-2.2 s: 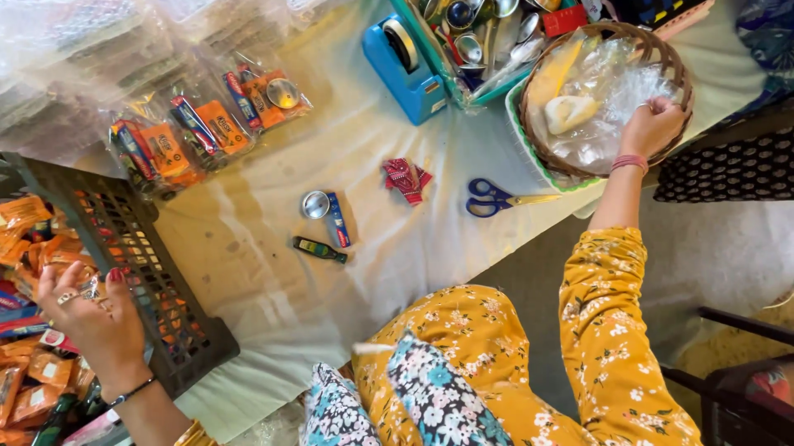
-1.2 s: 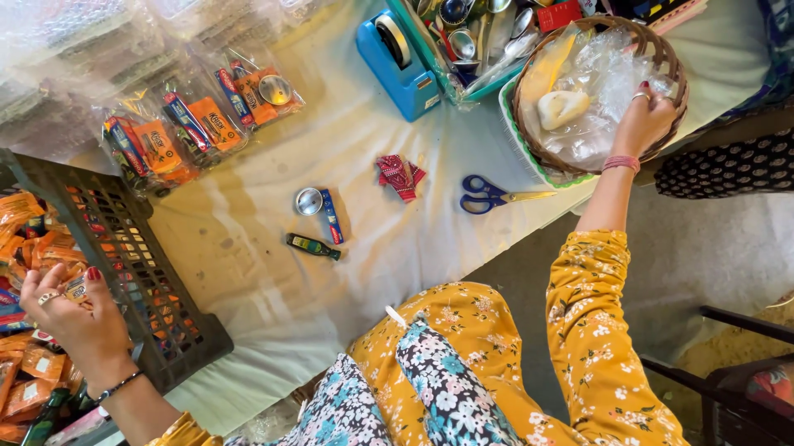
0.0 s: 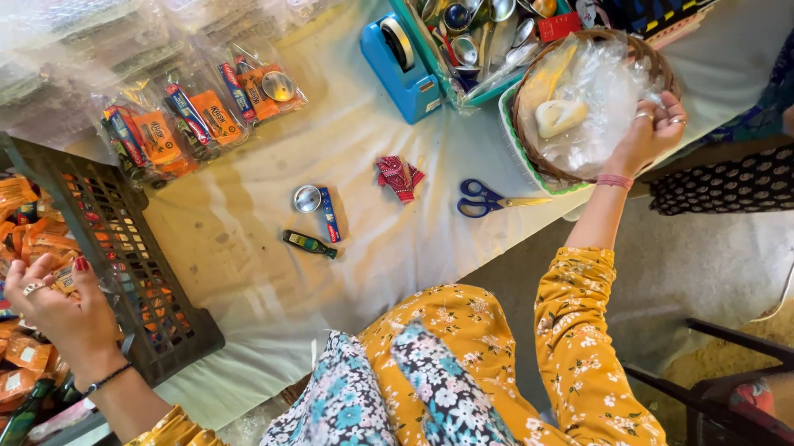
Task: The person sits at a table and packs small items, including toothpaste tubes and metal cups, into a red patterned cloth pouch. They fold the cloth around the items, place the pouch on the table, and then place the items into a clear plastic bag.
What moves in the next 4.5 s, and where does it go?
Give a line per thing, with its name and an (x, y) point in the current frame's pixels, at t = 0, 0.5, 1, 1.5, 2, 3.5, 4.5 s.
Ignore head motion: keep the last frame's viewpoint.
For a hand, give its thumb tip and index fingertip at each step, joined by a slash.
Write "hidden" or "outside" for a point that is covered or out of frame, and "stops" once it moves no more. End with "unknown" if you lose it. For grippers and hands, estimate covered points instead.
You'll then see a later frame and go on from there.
clear plastic bag: (635, 87) (673, 104) (345, 253) (266, 242) (232, 254) (290, 262) (248, 241)
small dark green bottle: (308, 243) (308, 243) (308, 243) (308, 243) (301, 206) (268, 215) (250, 261)
blue and red toothpaste box: (329, 214) (329, 214) (329, 214) (329, 214) (329, 214) hidden (302, 195)
left hand: (83, 264)/(53, 263) (73, 275)/(45, 267) (316, 208)/(270, 171) (213, 240)/(215, 237) (211, 243)/(210, 242) (269, 237)/(270, 225) (232, 239)/(229, 229)
right hand: (648, 111)/(668, 94) (705, 123)/(755, 122) (358, 179)/(333, 152) (300, 196)/(305, 191) (286, 219)/(287, 208) (238, 207)/(247, 186) (299, 215)/(316, 196)

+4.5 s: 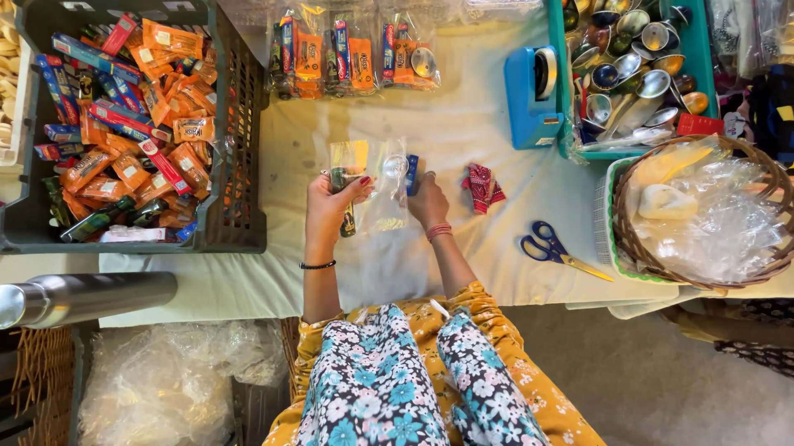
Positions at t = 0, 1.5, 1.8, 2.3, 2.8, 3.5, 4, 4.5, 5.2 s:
clear plastic bag: (371, 188) (395, 209) (394, 211) (393, 214) (394, 214) (399, 216) (402, 219) (390, 208) (378, 197)
small dark green bottle: (344, 206) (373, 193) (373, 198) (374, 219) (375, 220) (378, 222) (382, 225) (375, 216) (361, 215)
blue and red toothpaste box: (412, 175) (425, 141) (421, 149) (415, 167) (410, 180) (411, 185) (407, 197) (391, 212) (377, 208)
small metal cup: (393, 166) (393, 166) (393, 166) (393, 166) (393, 166) (393, 166) (393, 166) (393, 166) (412, 179)
left hand: (361, 179)/(361, 170) (401, 200)/(393, 191) (398, 203)/(397, 188) (395, 195)/(402, 189) (396, 197)/(403, 187) (397, 197)/(404, 189) (396, 191)/(406, 189) (388, 187)/(396, 181) (365, 177)/(375, 174)
right hand: (401, 189)/(423, 182) (418, 139)/(450, 111) (411, 155)/(429, 122) (417, 156)/(439, 128) (434, 153)/(428, 135) (428, 149)/(419, 142) (416, 163)/(414, 154) (421, 134)/(416, 135) (416, 184)/(413, 173)

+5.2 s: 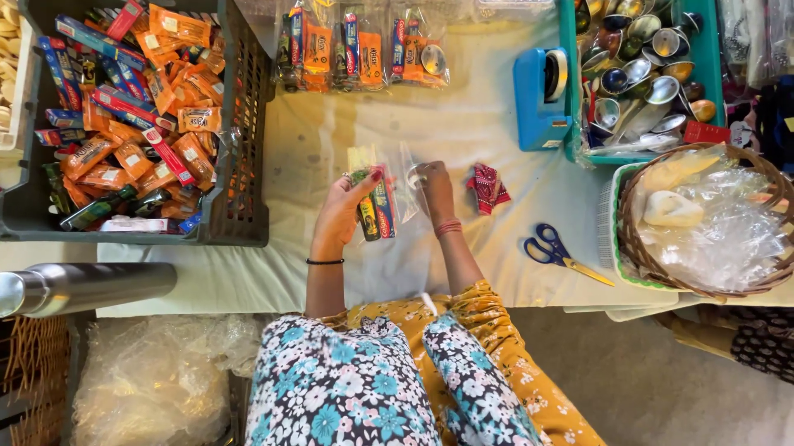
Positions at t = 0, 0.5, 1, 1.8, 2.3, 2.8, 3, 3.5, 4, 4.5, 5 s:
clear plastic bag: (385, 193) (388, 204) (393, 208) (401, 216) (398, 211) (384, 189) (381, 187) (399, 173) (393, 178) (304, 59) (302, 62)
small dark green bottle: (366, 211) (378, 211) (377, 214) (379, 217) (375, 214) (373, 204) (372, 201) (377, 169) (370, 178) (285, 46) (288, 39)
blue and red toothpaste box: (383, 204) (394, 207) (395, 211) (396, 215) (392, 211) (387, 192) (385, 188) (391, 163) (386, 171) (299, 35) (305, 36)
small metal cup: (417, 176) (442, 131) (430, 175) (416, 209) (411, 218) (413, 198) (414, 199) (419, 193) (411, 201) (324, 81) (316, 78)
left hand: (372, 172)/(382, 170) (397, 189)/(397, 182) (396, 188)/(397, 186) (391, 189)/(400, 187) (387, 186)/(393, 181) (361, 168)/(373, 157) (361, 167)/(371, 155) (388, 189)/(393, 175) (399, 199)/(390, 184) (312, 71)/(296, 59) (305, 64)/(273, 56)
right hand: (420, 181)/(418, 170) (453, 136)/(459, 114) (434, 175)/(420, 159) (418, 210)/(416, 194) (411, 209)/(410, 196) (413, 183)/(416, 179) (411, 178)/(413, 172) (425, 159)/(427, 158) (435, 161)/(434, 162) (485, 154)/(495, 145) (488, 165)/(503, 152)

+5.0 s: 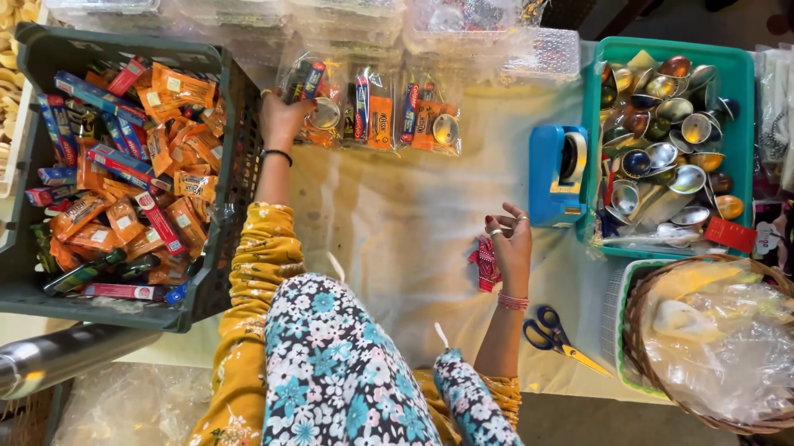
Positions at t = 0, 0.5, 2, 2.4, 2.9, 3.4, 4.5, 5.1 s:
clear plastic bag: (313, 94) (313, 83) (326, 81) stops
small metal cup: (324, 114) (326, 108) (334, 97) stops
red and blue toothpaste box: (160, 223) (160, 223) (151, 176) (141, 179) (149, 189) (268, 192) (405, 267) (373, 293)
orange soap packet: (187, 223) (187, 223) (187, 223) (187, 223) (169, 221) (292, 215) (430, 281) (385, 312)
left hand: (312, 103)/(281, 93) (337, 111)/(316, 78) (185, 186)/(149, 166) (177, 170)/(158, 177) (187, 187)/(148, 191) (304, 184)/(275, 151) (429, 304)/(432, 276) (168, 170)/(169, 158)
right hand: (489, 218)/(506, 205) (486, 218)/(504, 202) (497, 229)/(513, 218) (476, 229)/(496, 207) (473, 236)/(493, 213) (523, 250)/(545, 236) (565, 257)/(582, 248) (564, 253)/(581, 247)

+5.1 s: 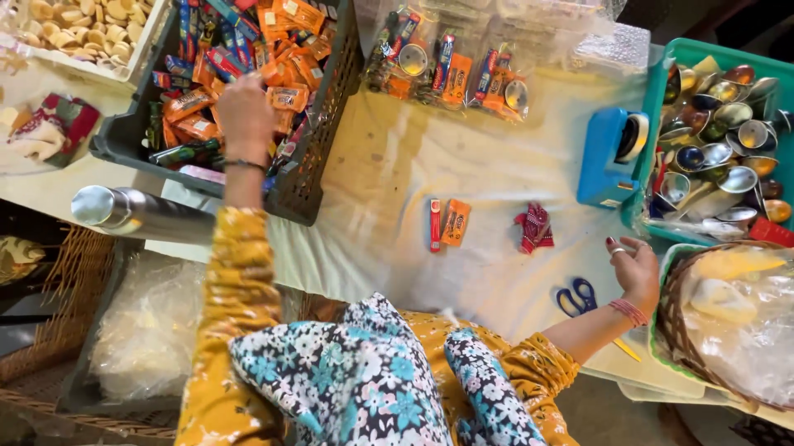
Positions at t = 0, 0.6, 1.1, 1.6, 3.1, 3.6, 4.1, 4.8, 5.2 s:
red patterned cloth: (535, 228) (535, 228) (535, 228) (555, 198) hidden hidden (470, 160) (515, 179) (536, 184)
small dark green bottle: hidden hidden (376, 147) (477, 192) (510, 168) (519, 167) (513, 173) (502, 185) (505, 216)
left hand: (264, 101)/(265, 91) (251, 99)/(235, 90) (350, 138)/(346, 135) (473, 201)/(479, 195) (504, 178)/(507, 166) (505, 173)/(507, 166) (480, 153)/(472, 141) (486, 216)/(489, 184) (495, 233)/(496, 209)
right hand: (607, 241)/(624, 240) (552, 228)/(554, 224) (472, 215)/(480, 212) (561, 197)/(564, 192) (355, 358)/(326, 378) (330, 375)/(310, 380) (503, 182)/(499, 174) (548, 174)/(505, 159) (544, 180)/(537, 175)

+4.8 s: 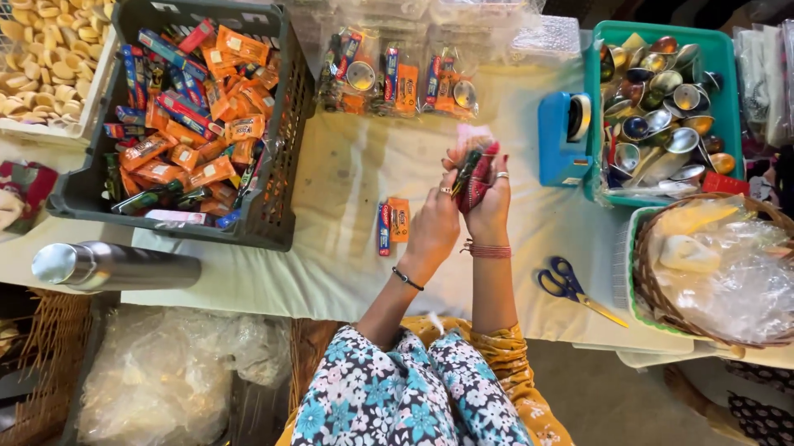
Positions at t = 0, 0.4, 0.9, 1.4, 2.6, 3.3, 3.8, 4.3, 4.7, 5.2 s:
red patterned cloth: (478, 167) (498, 170) (493, 171) (488, 178) (461, 179) (430, 182) (409, 205) (435, 176) (458, 174) (450, 209)
small dark green bottle: (465, 172) (471, 200) (446, 186) (433, 181) (404, 178) (382, 164) (366, 157) (386, 175) (414, 186) (405, 179)
left hand: (455, 203)/(453, 173) (465, 217)/(462, 195) (442, 201)/(450, 210) (453, 188)/(437, 180) (426, 188)/(410, 185) (424, 192)/(405, 183) (388, 188)/(393, 174) (392, 178)/(381, 174) (424, 194)/(411, 183) (433, 200)/(423, 201)
right hand: (505, 156)/(464, 148) (504, 164)/(497, 159) (525, 165)/(506, 146) (530, 156)/(509, 141) (488, 169)/(488, 165) (448, 192)/(460, 159) (430, 191)/(439, 173) (469, 175)/(467, 169) (471, 190)/(468, 178) (459, 200)/(459, 185)

